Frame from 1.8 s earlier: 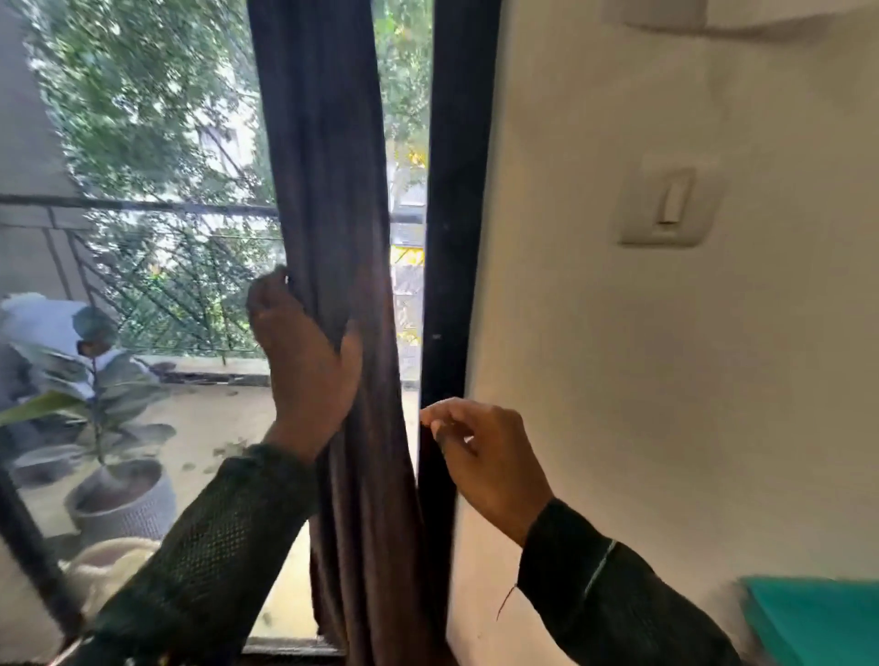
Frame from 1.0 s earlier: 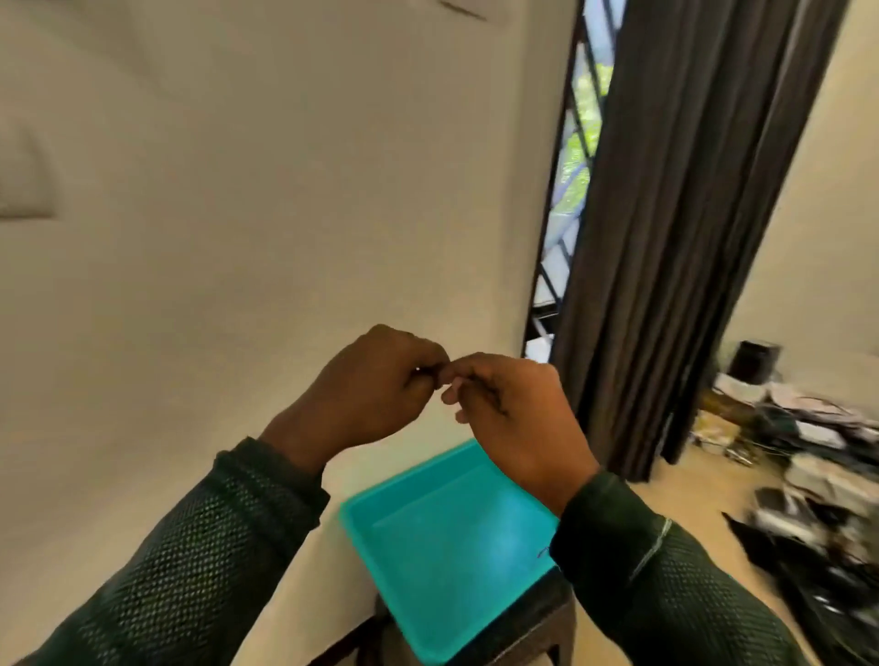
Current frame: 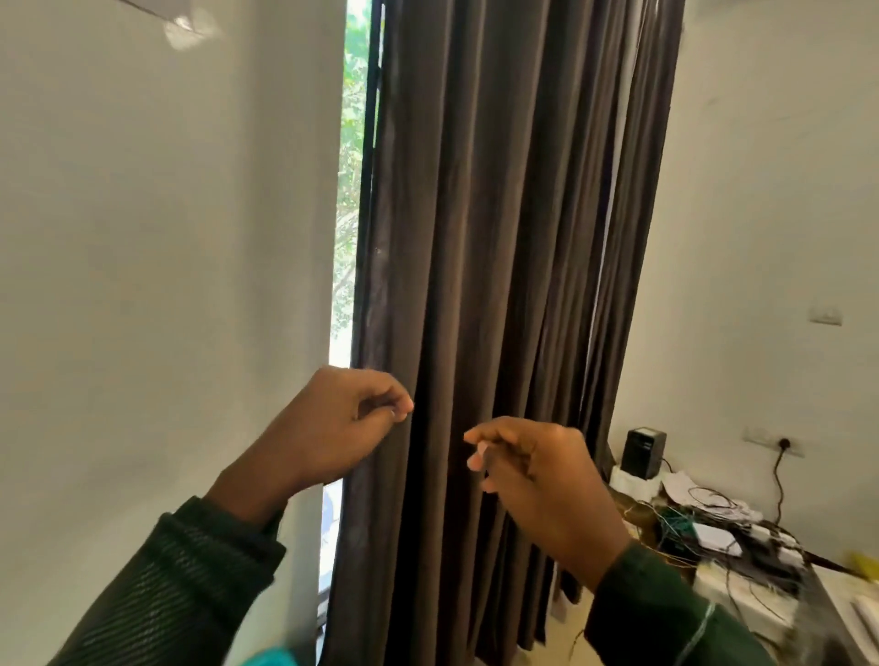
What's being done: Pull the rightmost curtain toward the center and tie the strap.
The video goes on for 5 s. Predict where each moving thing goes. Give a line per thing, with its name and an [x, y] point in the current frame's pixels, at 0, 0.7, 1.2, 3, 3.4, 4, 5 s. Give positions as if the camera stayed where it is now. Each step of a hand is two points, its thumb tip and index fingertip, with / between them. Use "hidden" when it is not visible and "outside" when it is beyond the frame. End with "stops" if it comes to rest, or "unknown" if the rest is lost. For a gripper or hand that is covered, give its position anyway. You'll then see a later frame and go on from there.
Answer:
dark brown curtain: [446, 316] [446, 316] [517, 131] [327, 2] [436, 80] [452, 159] [448, 124]
left hand: [392, 409]/[418, 411] [516, 206]/[502, 187] [538, 107]/[540, 102] unknown
right hand: [485, 443]/[457, 438] [547, 276]/[533, 272] [531, 155]/[564, 131] outside [491, 110]/[482, 105] [526, 154]/[533, 134] [486, 62]/[490, 47]

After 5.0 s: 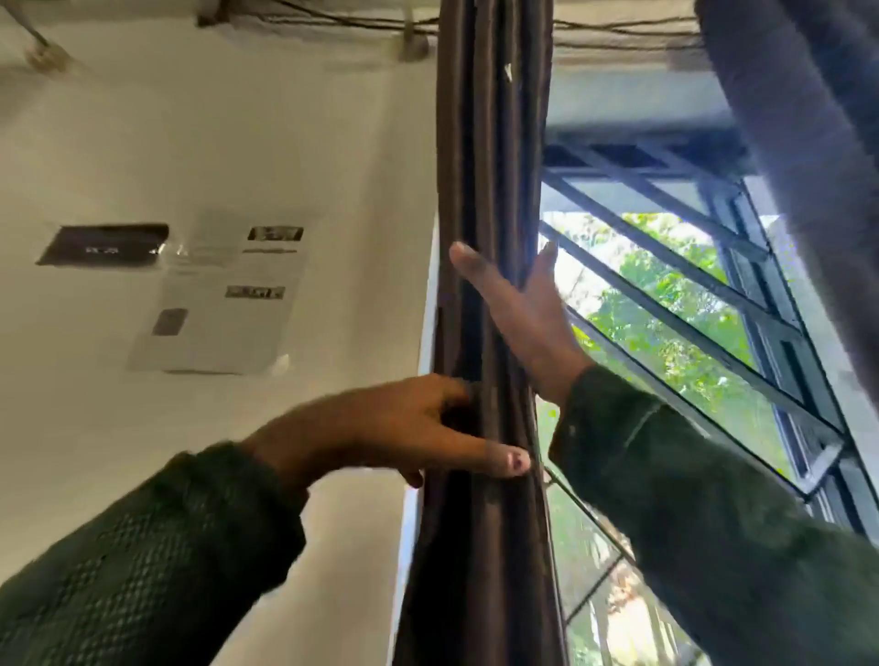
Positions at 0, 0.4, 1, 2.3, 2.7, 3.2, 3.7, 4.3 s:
dark brown curtain: [488, 357] [459, 298] [828, 223] [626, 605] outside outside outside outside
left hand: [531, 474]/[521, 450] [415, 143]/[402, 168] [499, 171]/[481, 195] outside outside outside outside outside
right hand: [449, 251]/[540, 233] [434, 209]/[433, 120] [799, 94]/[768, 68] outside/[653, 623] outside outside outside outside

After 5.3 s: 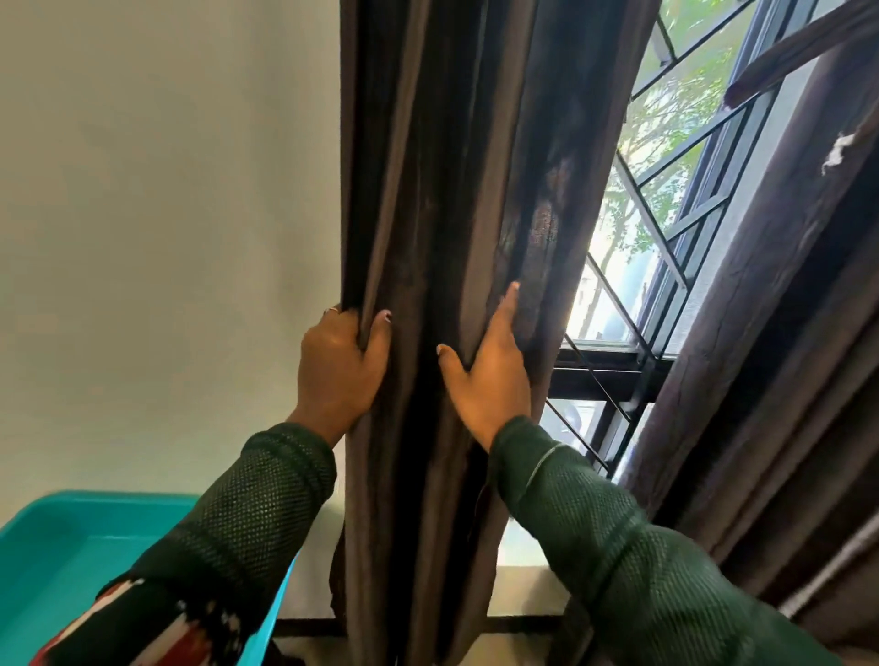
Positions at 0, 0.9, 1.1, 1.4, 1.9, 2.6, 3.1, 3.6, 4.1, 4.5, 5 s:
dark brown curtain: [460, 288] [501, 300] [494, 301] [466, 299] [450, 286] [434, 295] [435, 299] [483, 203] [551, 38] [557, 9] [548, 6]
brown fabric curtain strap: [654, 46] [654, 46] [654, 46] [654, 46] [654, 46] [654, 46] [654, 46] [654, 46] [654, 46] outside outside
left hand: [383, 311]/[373, 329] [458, 337]/[426, 343] [396, 330]/[389, 335] [345, 320]/[347, 323] [405, 329]/[407, 336] [424, 350]/[411, 338] [424, 379]/[359, 303] [501, 176]/[492, 142] outside [511, 8]/[544, 12] [503, 6]/[531, 12]
right hand: [442, 351]/[506, 285] [424, 462]/[416, 394] [400, 484]/[392, 395] [456, 392]/[513, 301] [477, 426]/[500, 331] [415, 509]/[406, 426] [460, 320]/[485, 318] [516, 177]/[444, 211] outside outside [621, 14]/outside

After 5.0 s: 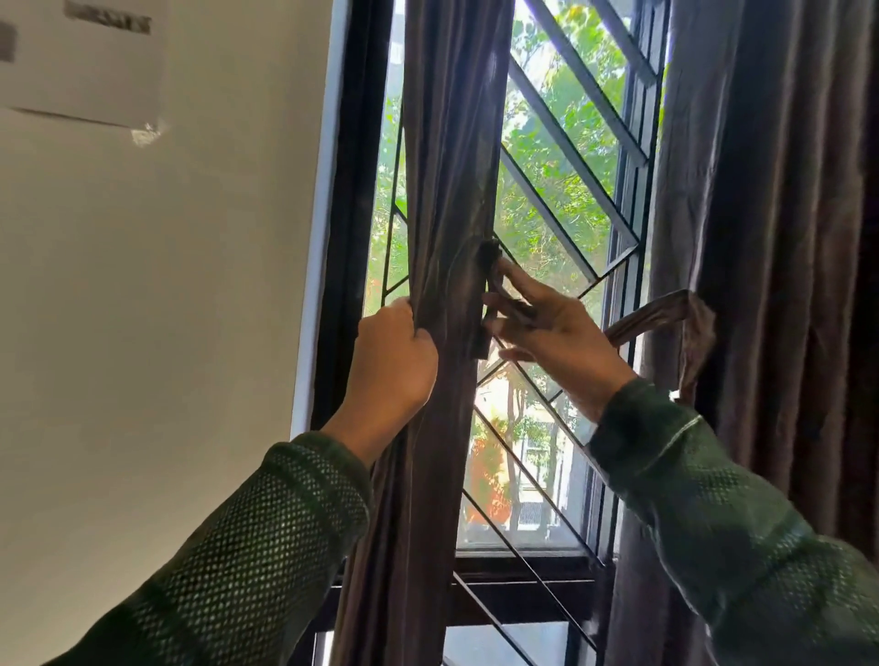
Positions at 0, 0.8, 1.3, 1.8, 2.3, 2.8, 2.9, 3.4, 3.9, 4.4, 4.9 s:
dark brown curtain: [439, 323] [422, 319] [438, 309] [439, 306] [440, 312] [451, 303] [457, 270] [474, 162] [488, 227] [484, 290] [484, 290]
brown fabric curtain strap: [494, 295] [380, 267] [440, 295] [504, 326] [538, 280] [450, 194] [449, 186] [470, 133] [456, 168] [476, 209] [485, 232]
left hand: [409, 320]/[427, 327] [408, 304]/[427, 303] [462, 282]/[412, 202] [435, 249]/[411, 247] [432, 262]/[407, 277] [487, 318]/[461, 283] [465, 286]/[462, 279] [421, 214]/[458, 213] [476, 210]/[485, 186] [460, 258]/[461, 251] [497, 231]/[481, 226]
right hand: [488, 329]/[489, 258] [434, 218]/[412, 237] [443, 184]/[403, 193] [462, 222]/[444, 230] [506, 247]/[494, 236] [472, 213]/[476, 231] [465, 202]/[474, 224] [472, 155]/[465, 158] [492, 154]/[480, 146] [474, 195]/[453, 192] [493, 248]/[501, 229]

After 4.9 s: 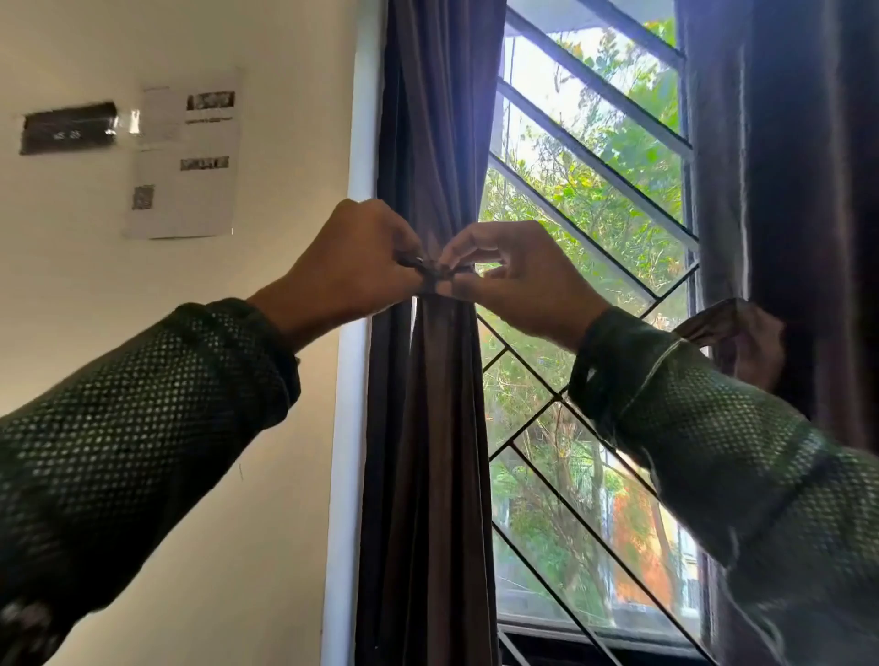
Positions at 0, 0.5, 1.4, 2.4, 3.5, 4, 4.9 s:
dark brown curtain: [442, 336] [442, 336] [442, 336] [442, 336] [442, 336] [454, 438] [372, 555]
brown fabric curtain strap: [433, 272] [453, 263] [445, 241] [456, 262] [398, 290] [443, 308] hidden
left hand: [444, 269]/[433, 266] [441, 278]/[420, 284] [450, 274]/[422, 249] [445, 260]/[426, 255] [354, 270]/[354, 250] [493, 464]/[473, 476] [399, 593]/[387, 593]
right hand: [435, 286]/[431, 267] [454, 239]/[457, 252] [455, 219]/[459, 233] [467, 240]/[474, 244] [408, 308]/[434, 359] [433, 485]/[444, 517] outside/[366, 641]

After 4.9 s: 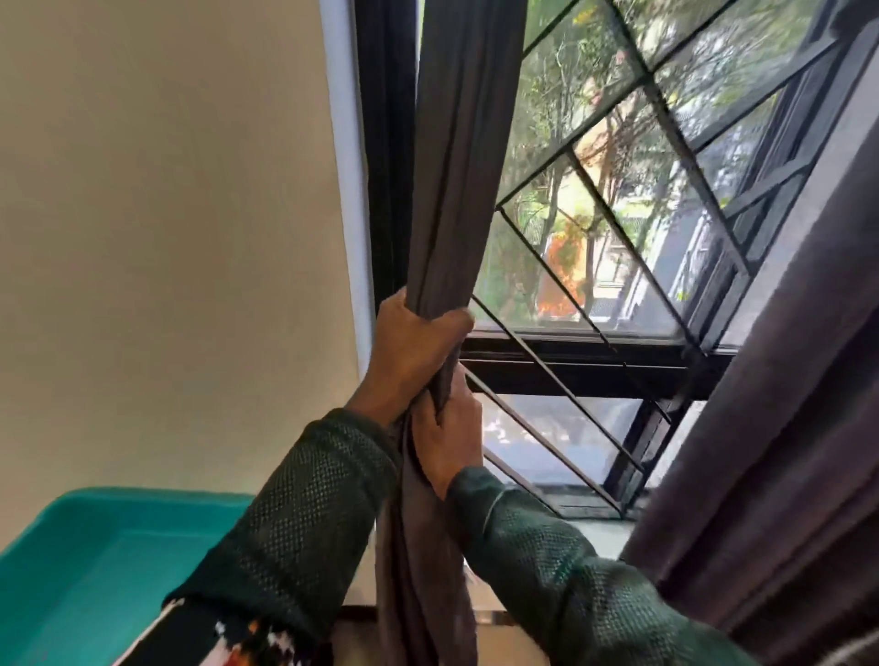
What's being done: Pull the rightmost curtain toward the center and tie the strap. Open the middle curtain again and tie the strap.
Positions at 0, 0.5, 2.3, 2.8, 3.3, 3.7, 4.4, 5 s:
dark brown curtain: [439, 275] [394, 304] hidden hidden hidden hidden hidden hidden
left hand: [468, 311]/[457, 312] [421, 323]/[412, 317] unknown
right hand: [414, 379]/[424, 354] [372, 403]/[381, 387] unknown

